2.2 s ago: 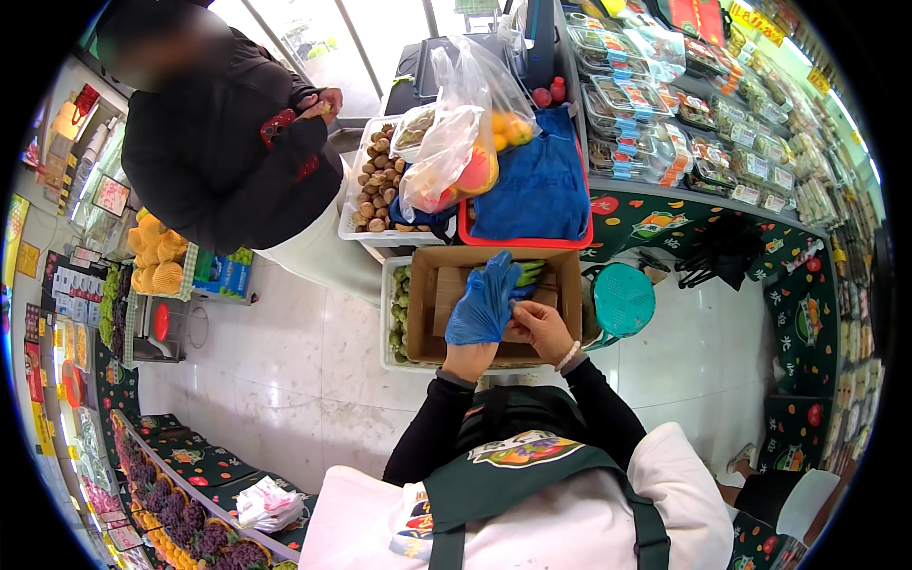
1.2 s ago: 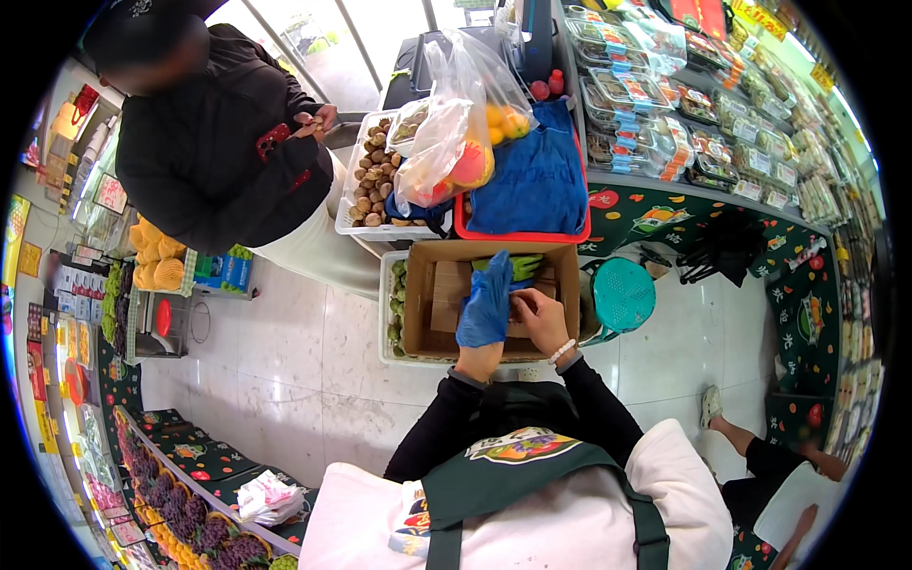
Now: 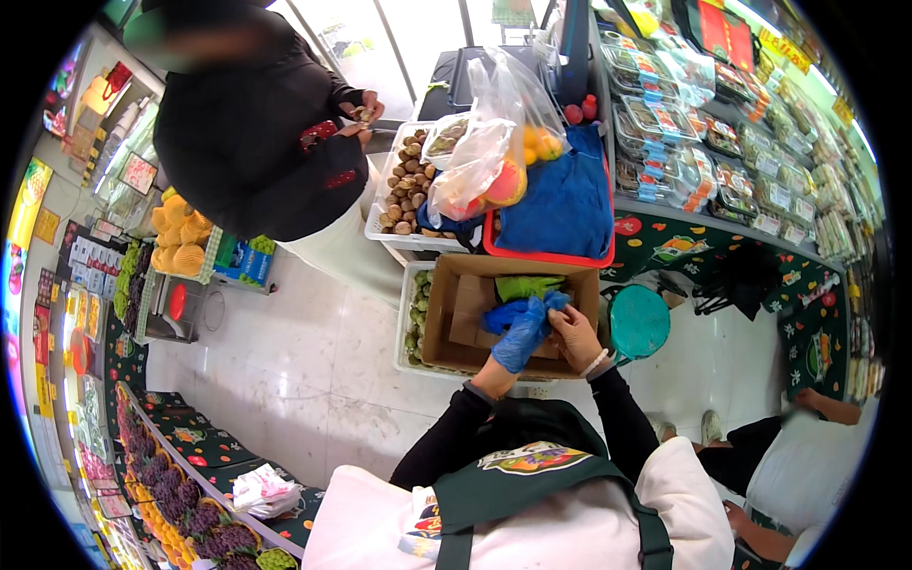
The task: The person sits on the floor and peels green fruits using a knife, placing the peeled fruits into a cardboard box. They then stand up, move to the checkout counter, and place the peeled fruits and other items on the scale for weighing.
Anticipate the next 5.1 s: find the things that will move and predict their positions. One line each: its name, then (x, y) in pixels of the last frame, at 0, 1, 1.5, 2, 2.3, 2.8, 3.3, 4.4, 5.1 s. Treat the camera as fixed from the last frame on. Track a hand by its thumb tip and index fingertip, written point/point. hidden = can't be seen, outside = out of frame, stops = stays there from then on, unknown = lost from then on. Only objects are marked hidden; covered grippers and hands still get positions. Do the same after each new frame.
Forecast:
clear plastic box of green figs: (446, 138) (446, 138) (446, 138) (446, 138) (446, 138) (446, 138) (446, 138) (446, 138) (473, 196)
left hand: (537, 300)/(559, 297) (363, 423)/(369, 416) (310, 417)/(316, 412) (281, 426)/(284, 425) (270, 400)/(275, 400) (242, 260)/(246, 261) (275, 213)/(277, 216) (424, 109)/(428, 113) (450, 99)/(456, 101)
right hand: (553, 307)/(552, 306) (525, 361)/(524, 352) (416, 384)/(416, 380) (347, 352)/(352, 353) (293, 317)/(298, 318) (286, 270)/(290, 270) (331, 205)/(336, 207) (438, 85)/(443, 83) (438, 200)/(445, 221)

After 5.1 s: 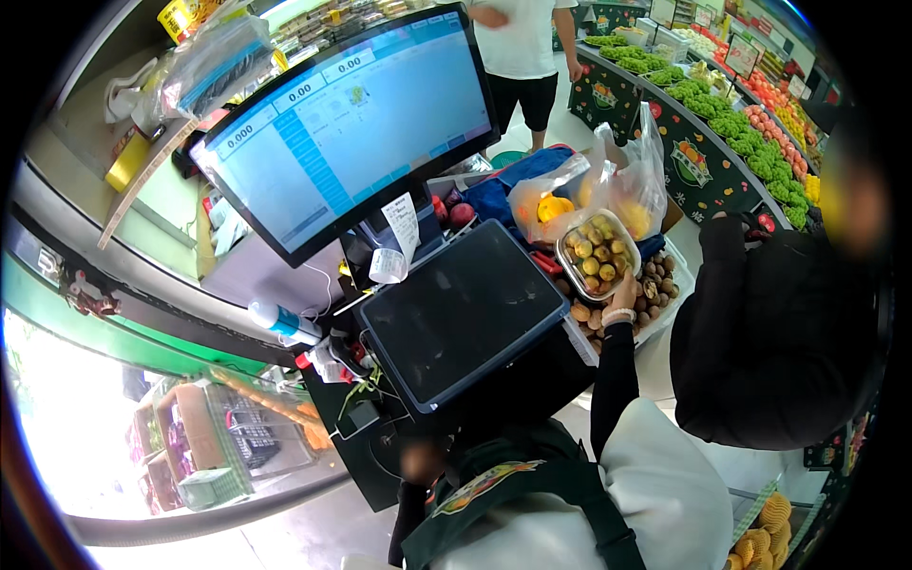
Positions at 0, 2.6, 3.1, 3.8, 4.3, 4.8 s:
clear plastic box of green figs: (598, 255) hidden hidden (379, 470) (389, 466) (406, 465)
plastic bag of small oranges: (549, 207) (549, 207) (549, 207) (550, 216) (554, 207) (478, 282)
right hand: (629, 268)/(625, 268) (413, 227)/(387, 196) (403, 184)/(384, 149) (568, 188)/(609, 163) (565, 100)/(550, 97) (494, 119)/(463, 122)

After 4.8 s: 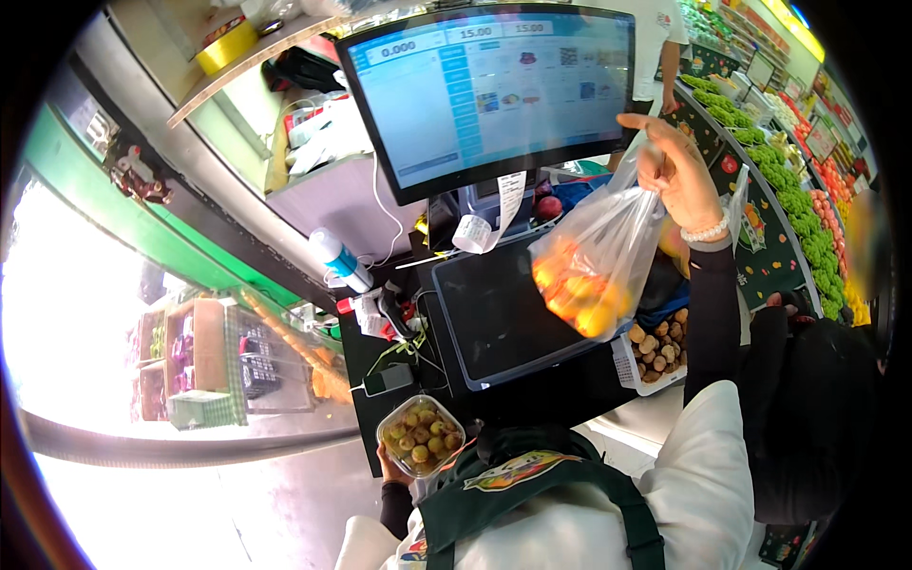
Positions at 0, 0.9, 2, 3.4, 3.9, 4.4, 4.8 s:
plastic bag of small oranges: (590, 275) (540, 315) (548, 304) (585, 281) (581, 275) (553, 283) (410, 435)
plastic bag of mangoes in yellow foam nets: (675, 245) (675, 245) (675, 245) (725, 252) (699, 242) (727, 218) (599, 303)
left hand: (382, 440)/(405, 426) (375, 433)/(390, 427) (374, 433)/(388, 434) (572, 271)/(550, 257) (562, 254)/(528, 226) (458, 260)/(445, 236) (288, 434)/(282, 412)
right hand: (660, 135)/(628, 125) (562, 263)/(546, 220) (530, 139)/(502, 107) (691, 193)/(726, 172) (734, 193)/(741, 179) (786, 140)/(780, 112) (682, 180)/(669, 155)

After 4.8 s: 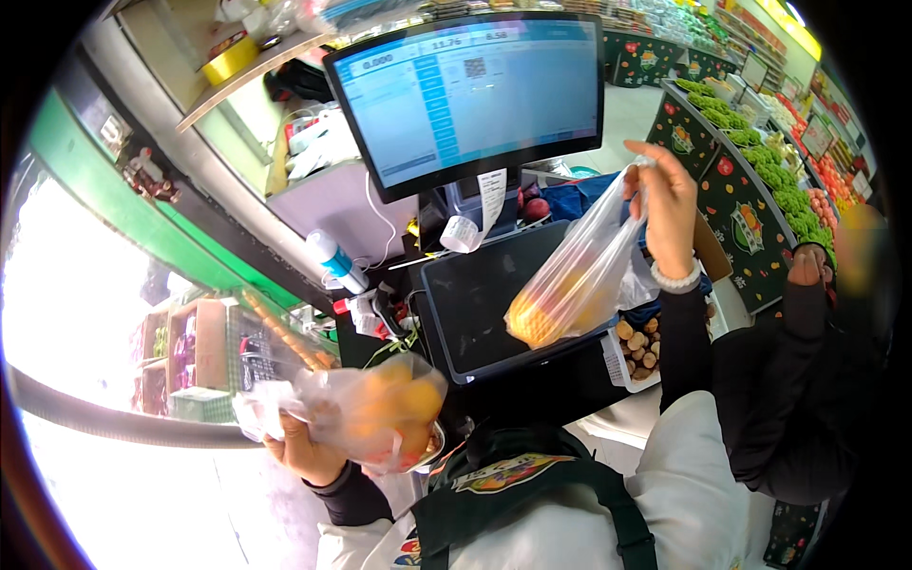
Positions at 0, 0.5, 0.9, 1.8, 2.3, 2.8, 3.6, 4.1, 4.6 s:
plastic bag of small oranges: (382, 413) (386, 473) (393, 457) (404, 453) (403, 453) (408, 453) (407, 449) stops
plastic bag of mangoes in yellow foam nets: (570, 292) (511, 305) (516, 318) (540, 324) stops
left hand: (271, 411)/(267, 391) (298, 481)/(292, 465) (315, 474)/(309, 450) (321, 472)/(310, 446) (326, 476)/(316, 455) (331, 476)/(320, 455) (337, 469)/(322, 449) stops
right hand: (645, 166)/(629, 143) (515, 207)/(492, 195) (505, 243)/(490, 201) (545, 157)/(527, 128) (506, 122)/(480, 81) (498, 168)/(463, 146) (523, 167)/(496, 147) (504, 183)/(476, 162) (515, 160)/(491, 135)

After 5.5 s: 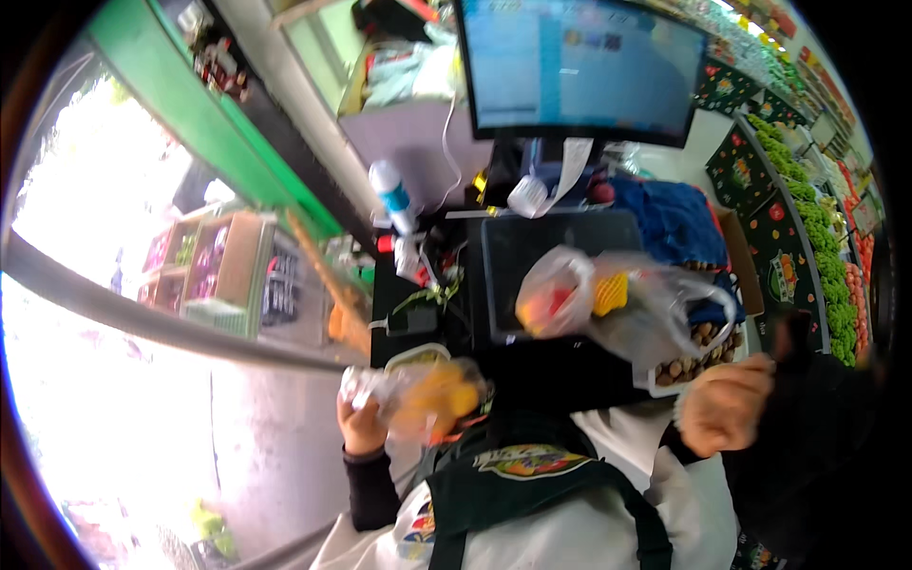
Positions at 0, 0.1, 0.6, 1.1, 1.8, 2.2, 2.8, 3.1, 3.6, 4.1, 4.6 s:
clear plastic box of green figs: (419, 362) (419, 362) (419, 362) (428, 382) (421, 377) (366, 368) (446, 379) (418, 353) (379, 350) (442, 352) (511, 352)
plastic bag of small oranges: (430, 400) (428, 407) (454, 427) (491, 401) (488, 391) (448, 380) (466, 389) (479, 395) (443, 400) (452, 402) (457, 402)
left hand: (376, 402)/(368, 388) (388, 405)/(384, 393) (482, 456)/(482, 442) (407, 390)/(392, 395) (392, 375)/(398, 375) (322, 364)/(346, 354) (395, 354)/(425, 350) (362, 339)/(401, 336) (324, 345)/(355, 330) (360, 327)/(392, 328) (477, 359)/(466, 328)
right hand: (706, 424)/(706, 388) (569, 439)/(573, 400) (469, 451)/(470, 421) (520, 398)/(514, 393) (502, 379)/(500, 373) (455, 376)/(458, 370) (454, 381)/(457, 375) (493, 386)/(497, 372) (458, 392)/(488, 348) (477, 374)/(461, 356) (539, 391)/(526, 367)

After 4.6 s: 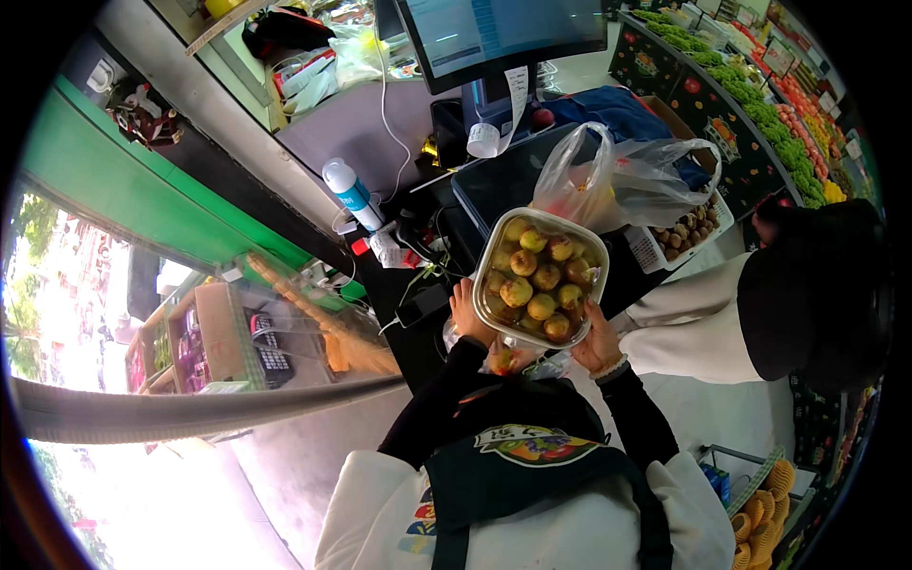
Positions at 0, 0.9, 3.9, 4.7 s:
clear plastic box of green figs: (540, 278) (479, 343) (436, 344) (497, 316)
plastic bag of small oranges: (504, 356) (442, 351) (519, 328) (447, 346)
left hand: (504, 306)/(480, 283) (403, 337)/(422, 319) (379, 341)/(414, 327) (425, 321)/(433, 305)
right hand: (586, 297)/(560, 286) (509, 350)/(507, 312) (495, 335)/(487, 310) (524, 332)/(534, 292)

